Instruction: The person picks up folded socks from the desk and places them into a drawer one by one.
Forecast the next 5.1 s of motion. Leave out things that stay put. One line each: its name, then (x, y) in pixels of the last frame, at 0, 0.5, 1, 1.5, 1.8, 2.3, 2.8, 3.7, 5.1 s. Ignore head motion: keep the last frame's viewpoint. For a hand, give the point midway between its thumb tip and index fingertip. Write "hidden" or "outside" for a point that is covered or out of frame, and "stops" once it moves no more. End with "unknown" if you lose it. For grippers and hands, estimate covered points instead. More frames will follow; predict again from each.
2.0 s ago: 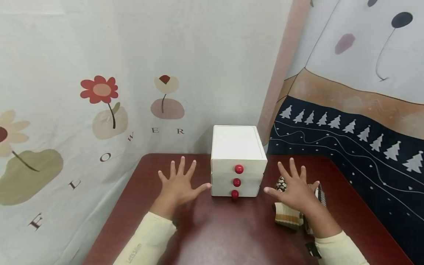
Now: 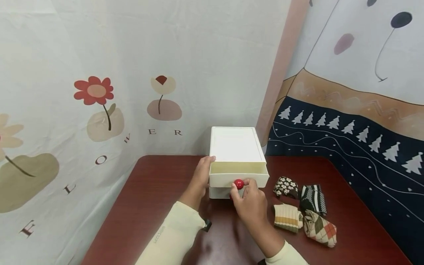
cream socks with mustard and green stripes: (288, 217) (288, 217) (288, 217) (288, 217) (288, 217) (284, 213) (284, 214) (281, 217) (285, 183)
right hand: (232, 186) (233, 195) (239, 203) (272, 209) (285, 203) (287, 208) (283, 211) (280, 211) (291, 186)

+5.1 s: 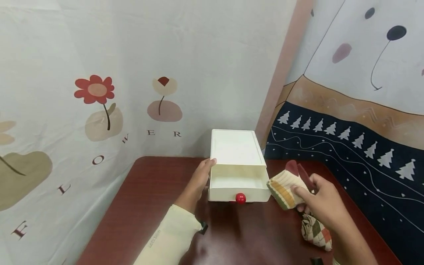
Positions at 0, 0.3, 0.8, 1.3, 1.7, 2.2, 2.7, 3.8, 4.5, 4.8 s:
cream socks with mustard and green stripes: (289, 186) (273, 177) (247, 167) (232, 169) (227, 172) (222, 174) (222, 176) (226, 177) stops
right hand: (292, 190) (274, 179) (247, 168) (233, 173) (229, 180) (223, 183) (226, 184) (266, 178) (297, 199) (305, 215)

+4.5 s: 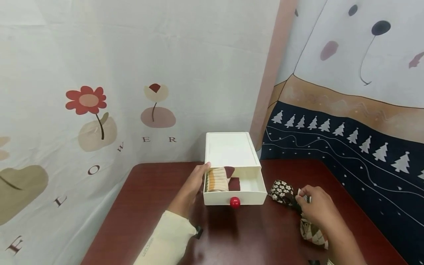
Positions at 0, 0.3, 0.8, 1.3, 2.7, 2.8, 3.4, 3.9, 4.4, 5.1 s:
beige argyle socks: (313, 232) (313, 232) (315, 231) (313, 229) (309, 221) (308, 216) (292, 188) (274, 173) (246, 173) (242, 179)
right hand: (293, 198) (302, 214) (309, 226) (307, 229) (303, 220) (300, 215) (288, 188) (270, 173) (244, 172) (237, 178)

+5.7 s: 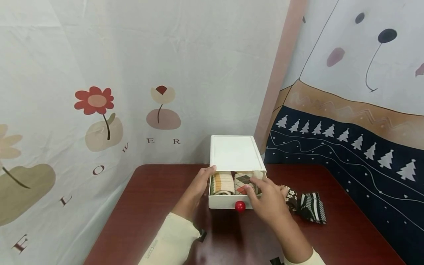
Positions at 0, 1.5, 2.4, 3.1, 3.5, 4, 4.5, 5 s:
white drawer with red knob: (239, 195) (239, 195) (240, 195) (239, 189) (238, 183) (238, 180) stops
right hand: (242, 183) (239, 188) (235, 212) (234, 201) (233, 192) (233, 187) (233, 184) (231, 191)

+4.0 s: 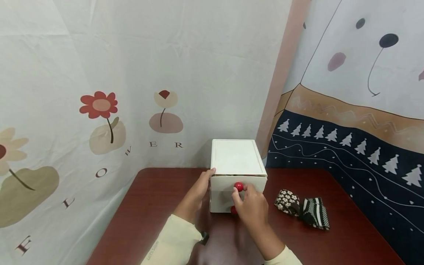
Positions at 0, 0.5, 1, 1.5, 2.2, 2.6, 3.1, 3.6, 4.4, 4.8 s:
white drawer with red knob: (235, 197) (235, 197) (235, 197) (237, 195) (237, 202) (238, 207) (238, 210) stops
right hand: (234, 191) (234, 187) (232, 194) (230, 201) (232, 212) (233, 220) (233, 227) (235, 233) (278, 222) (287, 201)

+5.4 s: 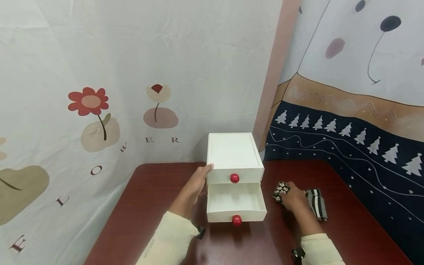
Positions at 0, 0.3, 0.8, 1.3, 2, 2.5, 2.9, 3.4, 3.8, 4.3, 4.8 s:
dark floral socks: (282, 192) (280, 192) (278, 191) (276, 193) (277, 190) (277, 191) (269, 192) (246, 193) (237, 196) (232, 197) (233, 198)
right hand: (281, 188) (276, 190) (274, 189) (270, 191) (271, 187) (273, 187) (267, 187) (243, 188) (234, 192) (228, 196) (233, 194)

